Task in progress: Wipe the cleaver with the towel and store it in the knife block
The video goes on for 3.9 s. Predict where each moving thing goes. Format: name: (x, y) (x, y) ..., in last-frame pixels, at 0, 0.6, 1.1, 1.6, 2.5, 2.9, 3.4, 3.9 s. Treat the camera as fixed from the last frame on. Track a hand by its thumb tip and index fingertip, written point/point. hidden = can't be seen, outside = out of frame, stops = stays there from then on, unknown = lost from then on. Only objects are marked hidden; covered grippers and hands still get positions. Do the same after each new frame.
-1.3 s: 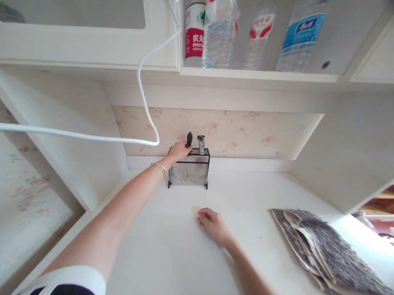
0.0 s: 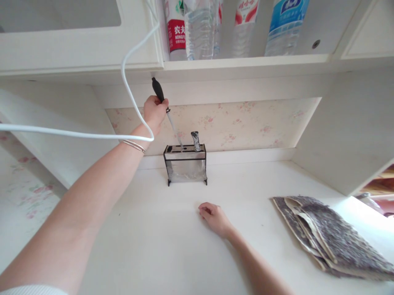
black-handled honing steel: (169, 113) (123, 158) (108, 238) (103, 247) (104, 243) (97, 258) (100, 260) (96, 259)
steel cleaver: (196, 146) (196, 146) (196, 146) (196, 139) (152, 183) (128, 235) (129, 243) (130, 242)
left hand: (167, 100)/(164, 102) (120, 165)/(121, 155) (94, 265)/(109, 248) (86, 278)/(101, 261) (85, 275)/(103, 257) (70, 294)/(92, 279) (72, 292)/(94, 282) (73, 269)/(87, 265)
right hand: (201, 210)/(199, 212) (201, 208)/(198, 208) (193, 152)/(198, 142) (190, 143)/(194, 141) (160, 201)/(144, 203) (125, 266)/(119, 266) (124, 275)/(124, 277) (140, 260)/(132, 257)

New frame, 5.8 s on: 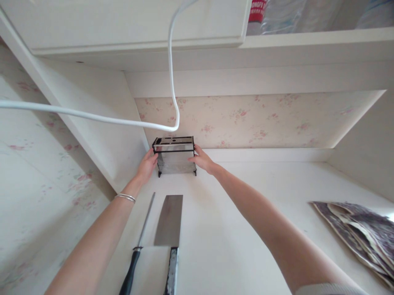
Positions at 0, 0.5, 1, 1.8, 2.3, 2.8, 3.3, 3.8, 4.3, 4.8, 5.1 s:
steel cleaver: (168, 235) (168, 235) (168, 235) (168, 235) (163, 236) (157, 237) stops
gray-purple patterned towel: (359, 238) (359, 238) outside (209, 234) (199, 234) (195, 235) (192, 237) stops
left hand: (158, 155)/(155, 149) (145, 186)/(144, 181) (137, 208)/(136, 205) (136, 211)/(134, 209) stops

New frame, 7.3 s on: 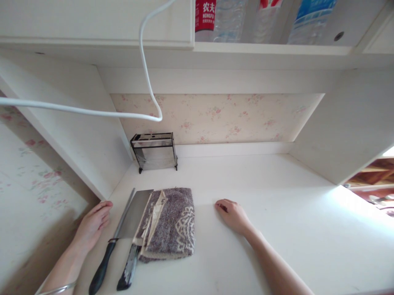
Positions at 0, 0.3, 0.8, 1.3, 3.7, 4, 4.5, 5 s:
metal knife block with black frame: (155, 152) (155, 152) (155, 152) (155, 152) (161, 153) (183, 150) (213, 150) (211, 148)
left hand: (113, 206)/(111, 206) (113, 207)/(111, 206) (113, 207)/(112, 206) (113, 207)/(112, 206) (144, 163)/(147, 145) (164, 162)/(165, 141) (195, 162)/(196, 143) (195, 158)/(195, 140)
right hand: (219, 205)/(215, 207) (219, 205)/(215, 207) (219, 205)/(215, 207) (219, 205)/(215, 207) (176, 161)/(176, 146) (201, 162)/(199, 144) (230, 161)/(228, 144) unknown

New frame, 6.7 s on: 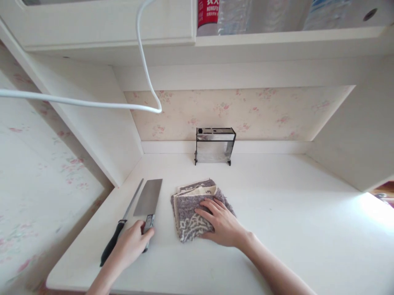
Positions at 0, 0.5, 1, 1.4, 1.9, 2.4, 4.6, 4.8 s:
steel cleaver: (147, 206) (177, 187) (186, 175) (196, 182) (204, 185) (213, 179) (208, 176) (209, 176)
gray-purple patterned towel: (200, 210) (218, 183) (221, 187) (226, 192) (218, 199) (211, 205) (214, 203) (215, 201)
left hand: (153, 226)/(147, 234) (182, 213)/(178, 212) (194, 200)/(190, 200) (202, 214)/(198, 210) (203, 217)/(200, 211) (201, 225)/(206, 223) (194, 207)/(201, 221) (196, 205)/(201, 217)
right hand: (203, 237)/(196, 210) (228, 183)/(227, 176) (224, 187)/(224, 181) (223, 199)/(218, 187) unknown

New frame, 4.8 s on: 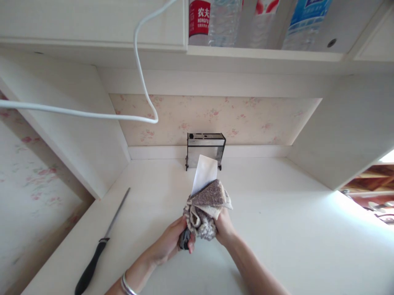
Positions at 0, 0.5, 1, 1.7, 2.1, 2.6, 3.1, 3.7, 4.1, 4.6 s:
steel cleaver: (201, 184) (207, 183) (207, 211) (202, 206) (190, 186) (203, 186) (201, 212) (202, 221) (196, 196) (206, 181)
gray-purple patterned towel: (207, 208) (215, 204) (233, 196) (251, 193) (222, 201) (204, 212) (224, 202) (238, 196) (257, 191) (200, 205)
left hand: (188, 216)/(193, 229) (184, 211)/(186, 224) (186, 217)/(194, 229) (177, 214)/(184, 224) (168, 204)/(178, 213) (187, 215)/(188, 228) (182, 217)/(184, 235) (183, 222)/(181, 241) (176, 216)/(176, 224) (190, 230)/(193, 229)
right hand: (204, 206)/(205, 195) (212, 200)/(212, 192) (229, 192)/(228, 187) (253, 185)/(247, 179) (227, 197)/(221, 198) (198, 209)/(200, 199) (220, 196)/(218, 192) (236, 188)/(230, 185) (261, 185)/(254, 179) (198, 200)/(201, 192)

